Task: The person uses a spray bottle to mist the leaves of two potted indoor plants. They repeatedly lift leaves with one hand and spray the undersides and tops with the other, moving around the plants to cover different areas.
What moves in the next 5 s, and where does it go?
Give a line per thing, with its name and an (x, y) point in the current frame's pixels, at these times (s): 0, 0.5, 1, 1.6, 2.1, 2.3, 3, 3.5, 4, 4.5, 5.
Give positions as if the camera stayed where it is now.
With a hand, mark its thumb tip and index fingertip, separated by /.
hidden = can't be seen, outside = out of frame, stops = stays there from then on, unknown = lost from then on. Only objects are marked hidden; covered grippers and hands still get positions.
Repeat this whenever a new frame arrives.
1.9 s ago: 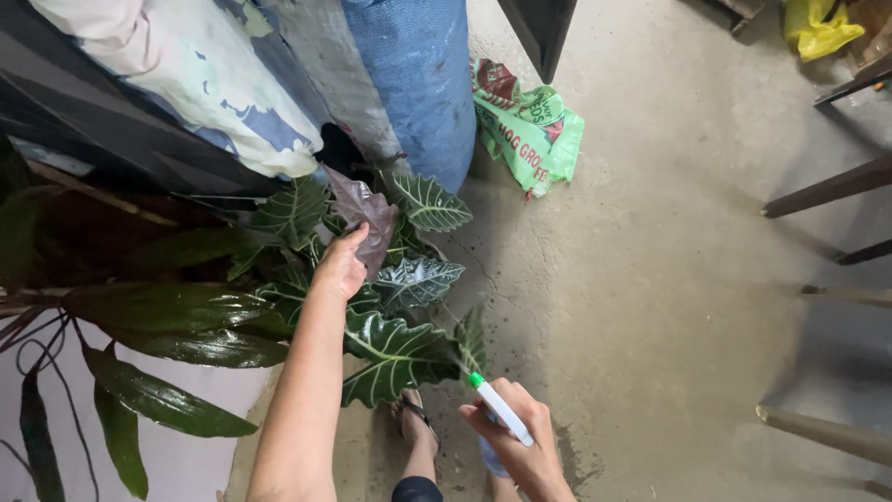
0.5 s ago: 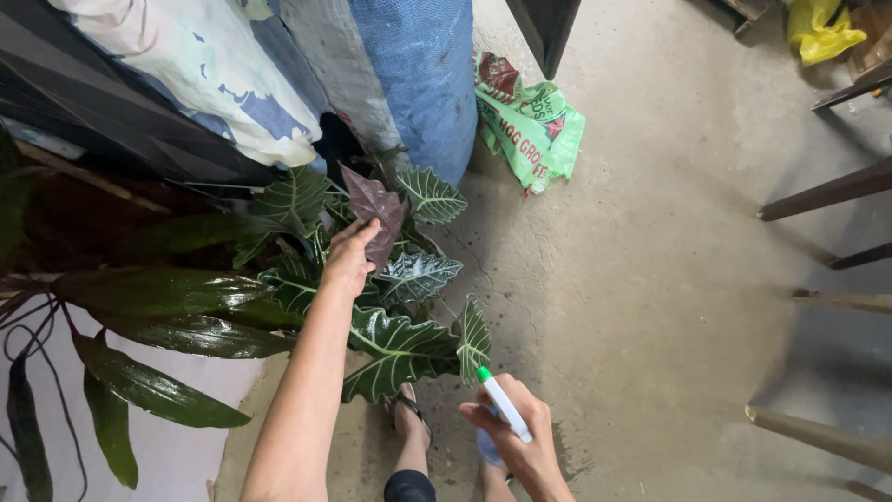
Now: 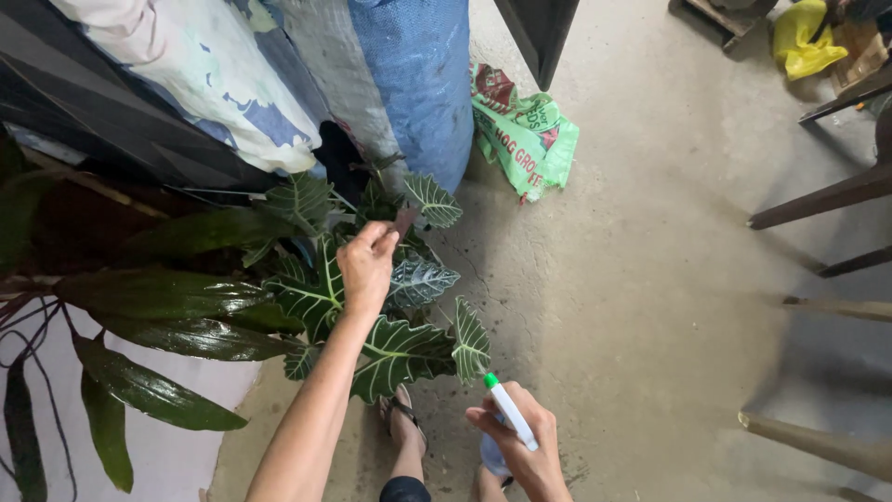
blue spray bottle with white and green nozzle: (505, 425) (503, 436) (490, 449) (428, 484) (399, 485) (375, 486) (371, 486) outside outside outside outside
left hand: (396, 235)/(398, 230) (419, 255)/(418, 251) (360, 292)/(362, 274) (346, 317)/(318, 303) (359, 291)/(360, 301) (357, 286)/(357, 297) (279, 369)/(271, 334) (371, 363)/(384, 352) (323, 362)/(305, 351) (346, 350)/(344, 339) (349, 341)/(348, 334)
right hand: (469, 412)/(489, 416) (466, 423)/(484, 425) (460, 436)/(469, 424) (397, 469)/(409, 462) (376, 458)/(390, 460) (355, 463)/(369, 455) (360, 460)/(373, 446) (360, 480)/(372, 478) (345, 494)/(347, 437) outside/(347, 471) (374, 501)/outside

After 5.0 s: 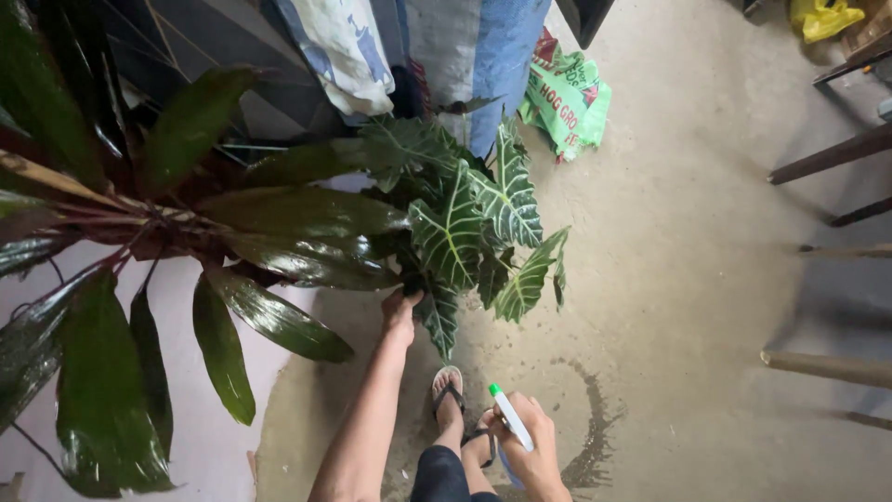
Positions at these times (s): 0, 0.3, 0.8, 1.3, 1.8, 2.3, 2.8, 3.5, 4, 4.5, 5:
blue spray bottle with white and green nozzle: (511, 432) (521, 447) (503, 450) (434, 455) (415, 446) (410, 422) (412, 424) (401, 427) (398, 428) (414, 435) (412, 436)
left hand: (422, 291)/(416, 287) (428, 302)/(417, 284) (414, 301)/(390, 279) (414, 326)/(428, 301) (422, 277)/(422, 274) (407, 237)/(411, 237) (410, 234)/(409, 237) (413, 236)/(416, 233) (413, 247)/(420, 241) (409, 262)/(415, 256) (397, 306)/(404, 301)
right hand: (498, 424)/(500, 425) (512, 440)/(514, 443) (499, 457)/(486, 440) (430, 436)/(446, 421) (405, 434)/(420, 407) (399, 402)/(402, 408) (394, 400)/(405, 403) (388, 407)/(399, 392) (380, 407)/(395, 396) (404, 405)/(416, 408) (400, 409)/(412, 412)

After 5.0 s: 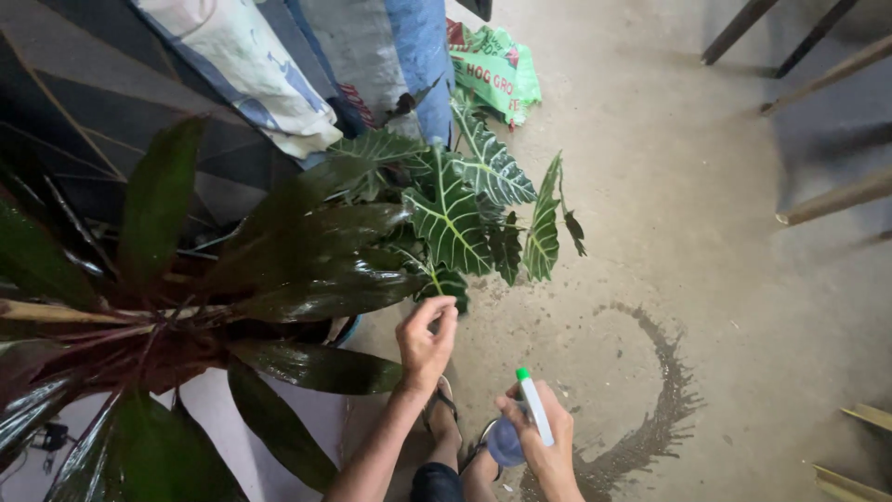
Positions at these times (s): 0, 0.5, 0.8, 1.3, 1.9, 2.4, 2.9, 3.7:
blue spray bottle with white and green nozzle: (521, 421) (509, 419) (507, 427) (493, 418) (496, 404) (523, 426) (536, 429) (601, 392)
left hand: (449, 305)/(453, 298) (416, 276)/(389, 250) (413, 270)/(388, 256) (412, 249)/(409, 240) (408, 241)/(403, 237) (406, 261)/(402, 263) (370, 263)/(376, 251) (536, 361)/(538, 327)
right hand: (498, 401)/(509, 399) (489, 410)/(494, 388) (486, 418)/(490, 394) (470, 411)/(474, 397) (472, 396)/(481, 386) (499, 412)/(506, 403) (512, 412)/(518, 406) (594, 375)/(602, 356)

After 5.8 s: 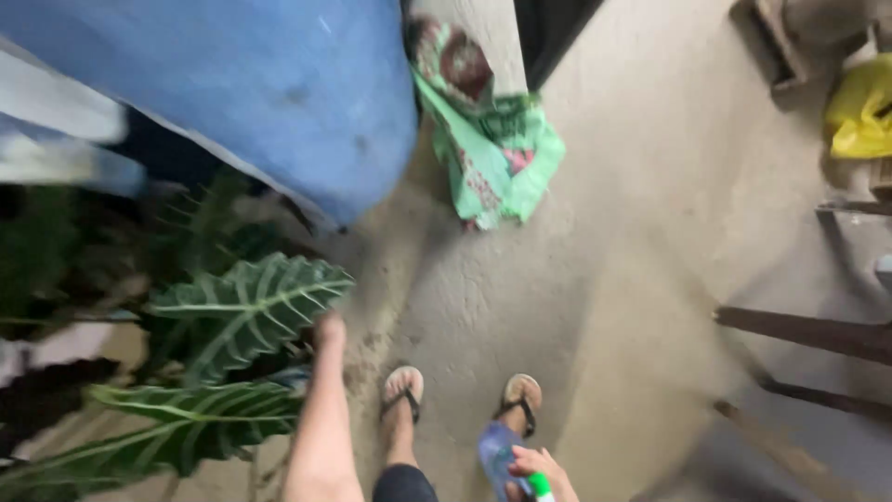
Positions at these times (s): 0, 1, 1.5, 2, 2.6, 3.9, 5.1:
blue spray bottle with white and green nozzle: (513, 467) (511, 450) (536, 461) (487, 478) (451, 423) (460, 426) (480, 430)
right hand: (509, 482)/(513, 467) (497, 471)/(501, 450) (515, 461)/(517, 425) (464, 472)/(458, 436) (420, 419)/(432, 405) (425, 418)/(437, 403) (455, 433)/(453, 392)

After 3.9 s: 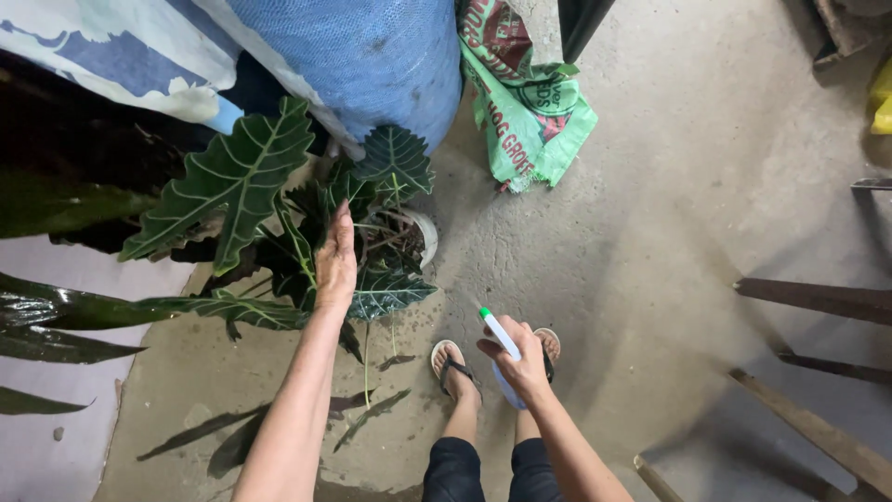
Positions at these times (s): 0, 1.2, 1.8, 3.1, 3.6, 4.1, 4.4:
left hand: (345, 216)/(344, 200) (485, 241)/(488, 230) (386, 302)/(385, 297) (378, 290)/(378, 283) (392, 279)/(392, 248) (413, 276)/(429, 258) (412, 263)/(414, 258)
right hand: (476, 343)/(486, 332) (501, 357)/(500, 324) (478, 343)/(485, 341) (470, 349)/(492, 346) stops

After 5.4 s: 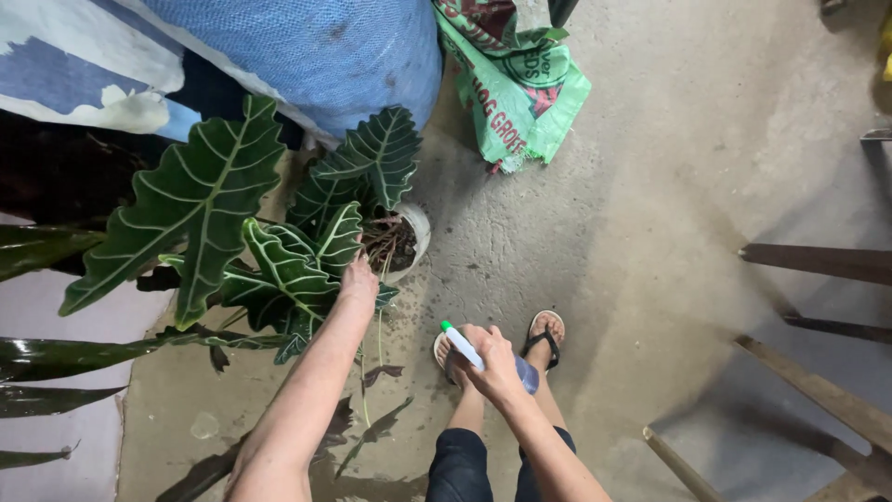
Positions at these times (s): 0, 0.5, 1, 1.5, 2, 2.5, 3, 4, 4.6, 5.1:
blue spray bottle with white and green nozzle: (486, 358) (478, 355) (513, 377) (586, 463) outside outside outside (571, 457) (569, 453) (562, 445)
left hand: (375, 284)/(367, 279) (373, 291)/(370, 288) (454, 301)/(464, 291) (571, 417)/(577, 394) (545, 421)/(568, 402) (583, 420)/(608, 419) outside/(678, 473) (541, 426)/(535, 406) (536, 414)/(532, 398) (528, 409)/(523, 391)
right hand: (453, 360)/(467, 349) (446, 351)/(459, 342) (495, 375)/(498, 333) (562, 440)/(575, 400) outside outside outside (559, 459)/(538, 427) (549, 452)/(555, 454) (548, 447)/(552, 448)

